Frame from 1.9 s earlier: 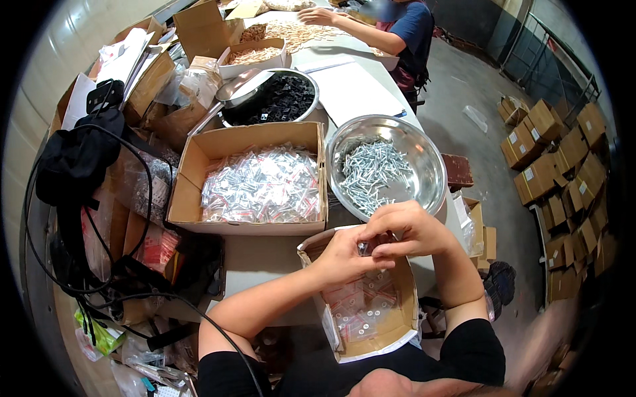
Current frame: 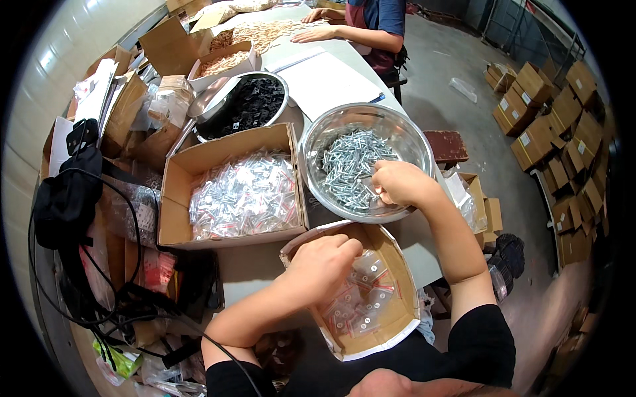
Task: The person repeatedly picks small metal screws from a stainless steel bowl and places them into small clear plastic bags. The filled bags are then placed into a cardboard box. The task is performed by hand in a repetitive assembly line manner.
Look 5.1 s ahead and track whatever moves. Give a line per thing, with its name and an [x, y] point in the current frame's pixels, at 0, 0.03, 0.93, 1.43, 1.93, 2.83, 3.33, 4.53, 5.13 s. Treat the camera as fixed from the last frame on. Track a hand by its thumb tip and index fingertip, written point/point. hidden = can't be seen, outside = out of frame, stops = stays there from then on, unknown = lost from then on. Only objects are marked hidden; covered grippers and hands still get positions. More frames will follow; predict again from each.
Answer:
small clear plastic bag: [356, 266] [356, 266] [354, 255] [353, 258] [352, 260] [352, 244] [337, 235] hidden hidden
bunch of small metal screws: hidden hidden hidden [376, 199] [353, 248] hidden hidden hidden hidden
left hand: [350, 263]/[353, 255] [350, 261]/[355, 253] [358, 244]/[358, 238] [363, 246]/[350, 244] [372, 261]/[370, 246] [347, 227]/[345, 231] [318, 213]/[318, 219] [361, 248]/[356, 238] [364, 249]/[363, 243]
right hand: [386, 195]/[380, 191] [386, 194]/[381, 190] [378, 193]/[378, 188] [383, 195]/[381, 190] [360, 250]/[354, 244] [357, 233]/[359, 226] [362, 225]/[366, 223] [375, 184]/[376, 180] [374, 179]/[373, 174]

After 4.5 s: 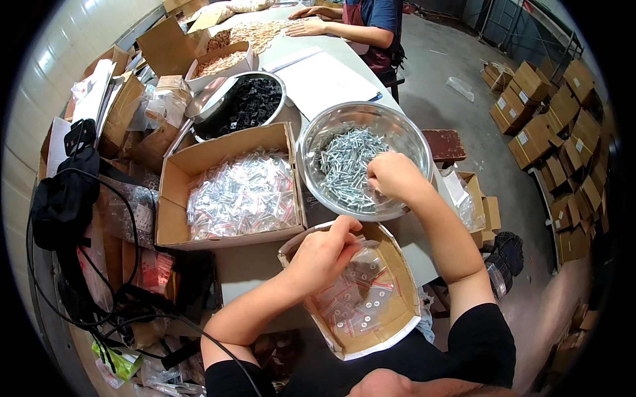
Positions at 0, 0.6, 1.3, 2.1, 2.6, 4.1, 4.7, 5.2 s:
small clear plastic bag: [362, 252] [361, 260] [366, 251] [359, 244] [360, 248] [346, 254] [347, 245] [261, 217]
bunch of small metal screws: hidden hidden [375, 162] [371, 205] [366, 224] [345, 252] hidden hidden
left hand: [360, 247]/[354, 238] [363, 248]/[362, 242] [362, 240]/[353, 240] [358, 239]/[360, 235] [363, 244]/[355, 241] [370, 264]/[364, 243] [345, 224]/[339, 231] [294, 207]/[286, 209]
right hand: [374, 183]/[375, 179] [372, 178]/[371, 173] [378, 171]/[376, 163] [369, 213]/[367, 208] [366, 230]/[362, 227] [356, 257]/[358, 244] [353, 235]/[353, 227] [368, 184]/[368, 181]

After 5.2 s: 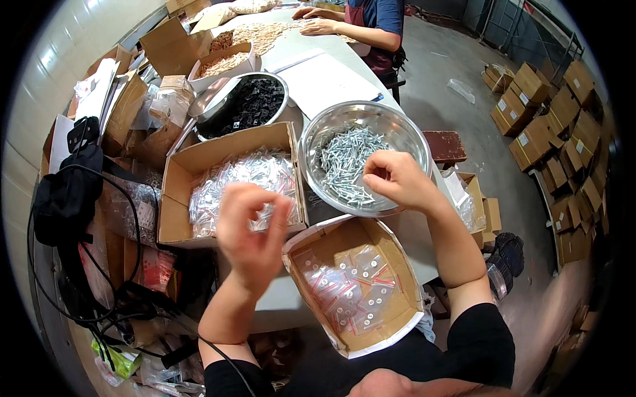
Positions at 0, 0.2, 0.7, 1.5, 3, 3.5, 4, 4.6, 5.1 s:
small clear plastic bag: hidden hidden hidden [364, 276] [370, 266] [367, 254] [367, 252] [358, 254] [358, 254]
bunch of small metal screws: hidden hidden hidden hidden hidden [372, 194] [366, 196] [351, 240] hidden
left hand: [295, 204]/[288, 206] [361, 276]/[380, 264] [357, 283]/[372, 268] [355, 279]/[366, 268] [367, 254]/[363, 250] [367, 242]/[360, 241] [365, 244]/[363, 238] [371, 252]/[369, 235] [368, 248]/[367, 232]
right hand: [368, 183]/[368, 180] [375, 187]/[360, 175] [372, 191]/[362, 181] [374, 190]/[367, 189] [380, 200]/[377, 196] [382, 197]/[379, 193] [368, 206]/[367, 202] [356, 247]/[346, 240] [361, 250]/[357, 240]

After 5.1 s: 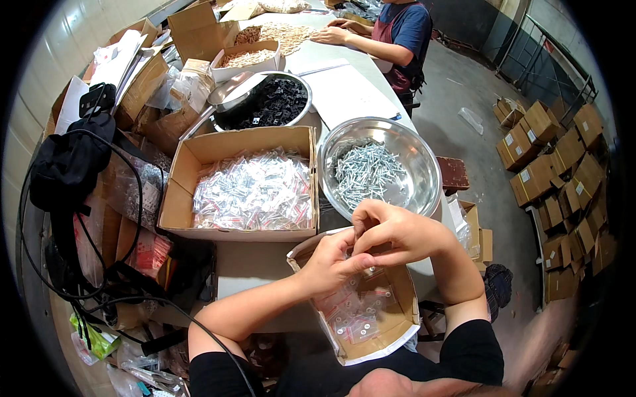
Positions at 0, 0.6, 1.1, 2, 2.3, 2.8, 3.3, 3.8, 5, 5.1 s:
small clear plastic bag: hidden hidden hidden [376, 282] [378, 283] [376, 288] [372, 284] [369, 272] [358, 267] [354, 262]
bunch of small metal screws: hidden hidden hidden hidden hidden hidden [398, 185] [397, 194] [354, 256] [352, 255]
left hand: [375, 262]/[374, 246] [357, 240]/[351, 239] [350, 258]/[361, 247] [374, 274]/[378, 267] [375, 278]/[367, 277] [376, 279]/[368, 275] [377, 275]/[368, 269] [376, 272]/[369, 266] [379, 270]/[381, 250] [380, 271]/[381, 250]
right hand: [368, 262]/[366, 252] [366, 243]/[368, 235] [378, 199]/[376, 193] [387, 209]/[381, 203] [386, 202]/[386, 200] [390, 197]/[387, 183] [403, 192]/[400, 184] [403, 199]/[404, 190] [365, 258]/[355, 250] [367, 259]/[359, 250]

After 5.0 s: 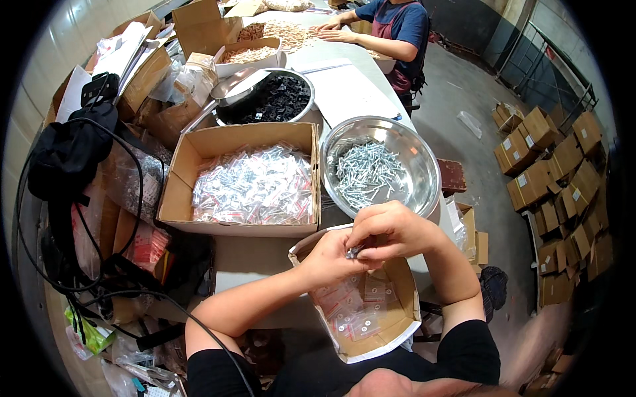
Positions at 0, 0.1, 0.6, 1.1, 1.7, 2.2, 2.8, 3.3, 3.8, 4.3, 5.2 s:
small clear plastic bag: [356, 264] [353, 258] [361, 241] [336, 216] hidden hidden hidden hidden hidden hidden hidden
small clear plastic bag: hidden hidden hidden hidden [371, 301] [379, 287] [367, 278] [371, 280] [371, 278] [367, 279] [359, 272]
bunch of small metal screws: hidden hidden hidden hidden hidden hidden hidden hidden hidden [378, 191] [356, 261]
left hand: [377, 267]/[379, 247] [378, 268]/[379, 247] [357, 232]/[353, 226] [325, 211]/[319, 213] [358, 309]/[371, 298] [374, 285]/[382, 267] [373, 268]/[371, 263] [376, 268]/[365, 268] [378, 267]/[375, 262] [378, 268]/[365, 271] [374, 264]/[375, 246]
right hand: [363, 255]/[354, 246] [366, 255]/[358, 246] [371, 232]/[371, 225] [374, 223]/[375, 218] [394, 192]/[386, 184] [392, 197]/[390, 191] [386, 196]/[385, 190] [392, 201]/[393, 187] [380, 199]/[377, 190] [387, 190]/[387, 183] [365, 258]/[356, 250]

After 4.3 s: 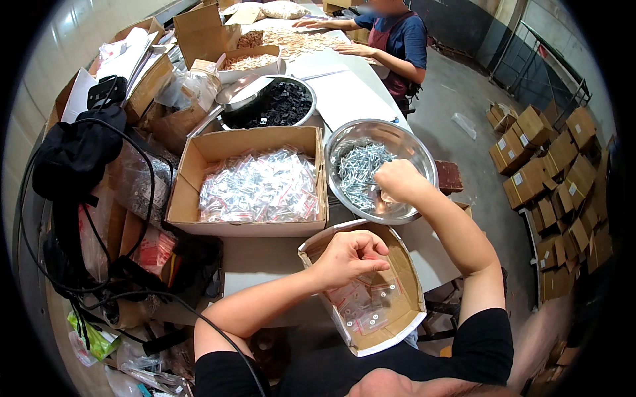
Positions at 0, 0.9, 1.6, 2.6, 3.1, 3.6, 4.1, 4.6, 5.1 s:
small clear plastic bag: [374, 274] [365, 267] [365, 258] [374, 243] [335, 205] hidden hidden hidden hidden
small clear plastic bag: hidden hidden hidden hidden hidden [371, 288] [372, 288] [370, 279] [375, 264]
bunch of small metal screws: [380, 192] [363, 255] [364, 255] hidden hidden hidden hidden hidden hidden
left hand: [384, 263]/[371, 266] [380, 259]/[380, 242] [383, 267]/[375, 250] [368, 236]/[366, 234] [324, 199]/[322, 198] [353, 292]/[359, 284] [359, 287]/[364, 278] [377, 271]/[374, 267] [382, 256]/[381, 252]
right hand: [387, 190]/[388, 183] [372, 253]/[363, 244] [384, 255]/[378, 245] [379, 237]/[381, 227] [385, 201]/[385, 198] [381, 187]/[382, 179] [393, 188]/[391, 185] [393, 194]/[393, 191] [388, 187]/[388, 183]

